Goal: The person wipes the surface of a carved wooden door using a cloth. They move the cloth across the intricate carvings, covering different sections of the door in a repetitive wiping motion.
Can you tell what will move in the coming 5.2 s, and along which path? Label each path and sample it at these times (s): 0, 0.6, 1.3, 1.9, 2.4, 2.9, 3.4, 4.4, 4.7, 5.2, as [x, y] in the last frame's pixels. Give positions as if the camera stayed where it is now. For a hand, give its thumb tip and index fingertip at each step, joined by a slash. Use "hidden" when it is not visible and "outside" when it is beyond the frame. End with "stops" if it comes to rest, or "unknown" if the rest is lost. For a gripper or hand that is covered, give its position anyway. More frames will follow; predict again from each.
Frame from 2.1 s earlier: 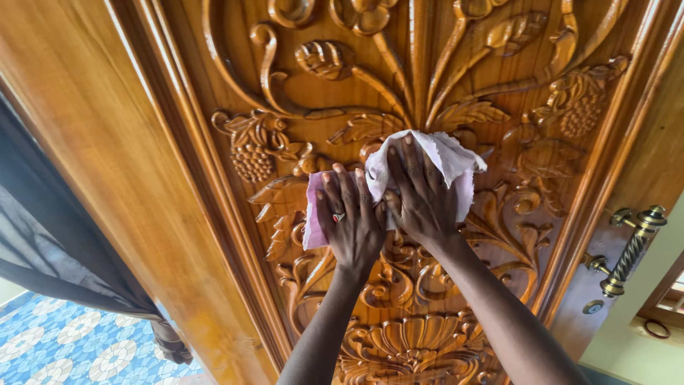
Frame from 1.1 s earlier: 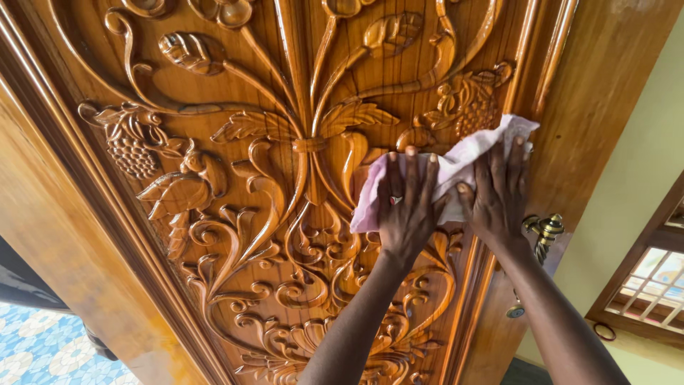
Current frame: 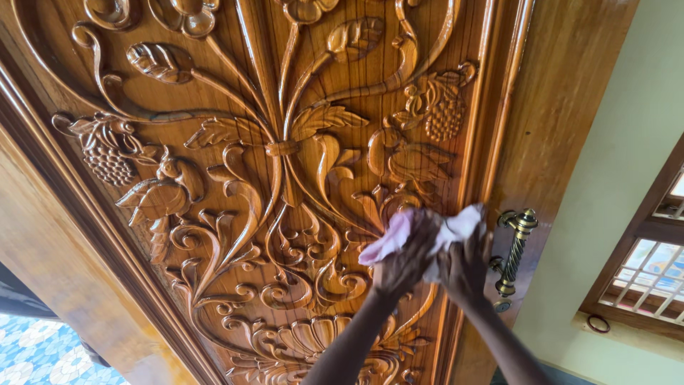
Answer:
pale pink cloth: [425, 237] [405, 178] [310, 180] [185, 205] [86, 243] [82, 279] outside [163, 214] [225, 213] [200, 235]
left hand: [432, 254]/[442, 225] [404, 193]/[388, 148] [311, 198]/[284, 159] [195, 225]/[153, 194] [71, 317]/[37, 301] [41, 357]/[27, 337] [12, 317]/outside [179, 227]/[149, 197] [243, 231]/[222, 195] [209, 246]/[188, 216]
right hand: [440, 250]/[452, 240] [421, 188]/[446, 153] [329, 193]/[346, 155] [195, 225]/[185, 186] [72, 255]/[51, 219] [76, 286]/[32, 277] [12, 276]/outside [193, 216]/[193, 181] [249, 210]/[256, 178] [205, 238]/[203, 207]

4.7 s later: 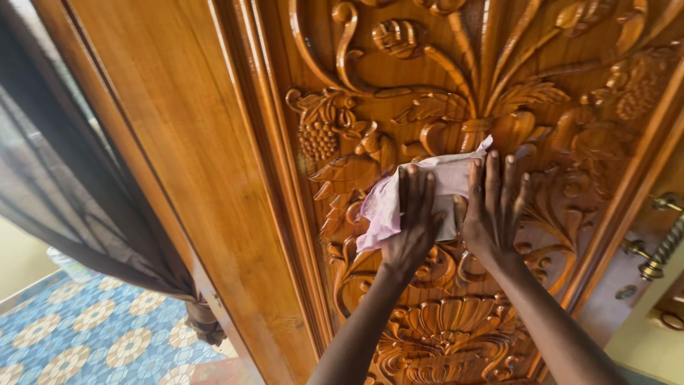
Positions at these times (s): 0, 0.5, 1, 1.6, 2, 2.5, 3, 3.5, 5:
pale pink cloth: [427, 195] [397, 215] [458, 189] [517, 177] [603, 176] outside [614, 199] [591, 181] [418, 200]
left hand: [442, 213]/[426, 176] [399, 227]/[379, 197] [465, 203]/[449, 172] [544, 189]/[530, 155] [633, 191]/[628, 151] [679, 198]/outside [607, 210]/[607, 171] [570, 191]/[562, 150] [347, 200]/[342, 189]
right hand: [455, 193]/[477, 160] [406, 218]/[411, 188] [474, 197]/[486, 164] [545, 184]/[557, 164] [650, 175]/[666, 149] outside [612, 204]/[621, 177] [592, 185]/[610, 149] [403, 203]/[407, 169]

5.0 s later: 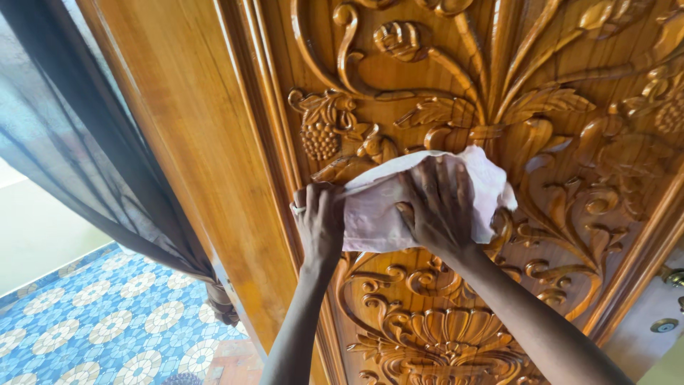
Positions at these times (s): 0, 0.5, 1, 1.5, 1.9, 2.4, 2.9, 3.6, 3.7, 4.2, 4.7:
pale pink cloth: [411, 203] [289, 226] [268, 218] [260, 195] [269, 227] [312, 304] [313, 240] [373, 192] [385, 191] [412, 193] [407, 194]
left hand: [339, 198]/[334, 187] [213, 229]/[207, 225] [264, 224]/[235, 208] [246, 184]/[211, 163] [260, 222]/[227, 204] [306, 307]/[282, 295] [319, 245]/[278, 224] [379, 200]/[354, 165] [395, 196]/[371, 160] [406, 188]/[395, 155] [405, 193]/[389, 162]
right hand: [398, 205]/[402, 171] [284, 238]/[277, 208] [262, 237]/[255, 203] [264, 201]/[261, 166] [276, 230]/[279, 199] [317, 312]/[313, 285] [328, 238]/[316, 210] [388, 198]/[395, 157] [400, 195]/[410, 156] [442, 189]/[444, 161] [413, 190]/[429, 158]

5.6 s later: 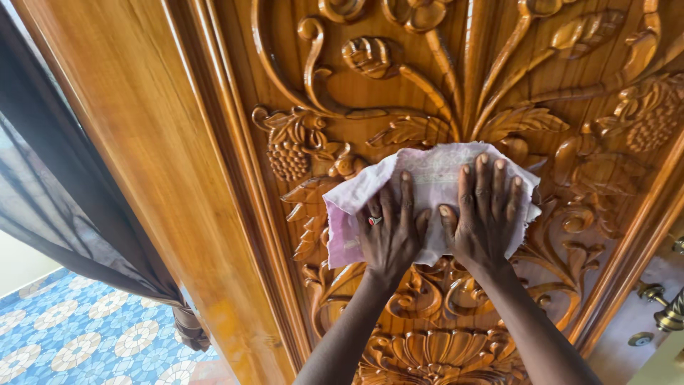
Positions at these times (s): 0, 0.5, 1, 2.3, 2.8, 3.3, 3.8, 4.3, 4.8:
pale pink cloth: [431, 202] [514, 200] [622, 197] [540, 232] [477, 215] [355, 211] [289, 230] [274, 252] [247, 215]
left hand: [429, 209]/[403, 173] [515, 205]/[501, 166] [643, 204]/[644, 166] [534, 241]/[530, 216] [469, 216]/[453, 175] [335, 217]/[308, 187] [254, 239]/[233, 213] [258, 265]/[231, 254] [237, 215]/[205, 192]
right hand: [443, 205]/[466, 166] [522, 202]/[547, 163] [649, 204]/outside [543, 244]/[575, 218] [474, 226]/[496, 191] [338, 220]/[338, 178] [280, 244]/[273, 206] [278, 273]/[273, 243] [249, 219]/[245, 186]

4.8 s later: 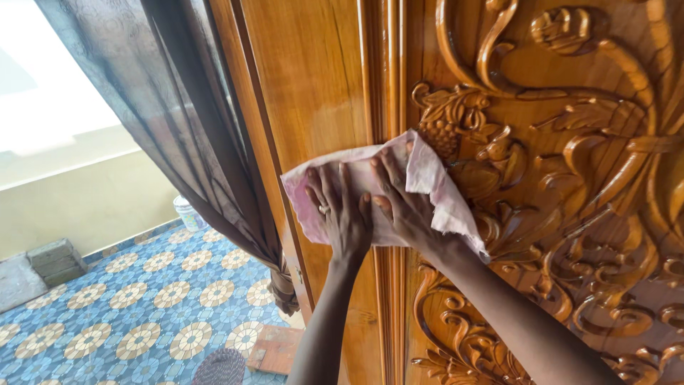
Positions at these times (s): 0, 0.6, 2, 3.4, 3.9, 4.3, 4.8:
pale pink cloth: [376, 196] [372, 236] [444, 220] [555, 303] [548, 254] [567, 272] [623, 318]
left hand: [367, 194]/[341, 167] [361, 233]/[336, 211] [429, 224]/[393, 189] [479, 268]/[477, 259] [506, 254]/[479, 228] [558, 298]/[544, 263] [591, 324]/[594, 302]
right hand: [377, 200]/[380, 167] [372, 247]/[372, 218] [443, 219]/[462, 179] [614, 278]/[619, 263] [580, 257]/[606, 234] [589, 285]/[613, 258] outside

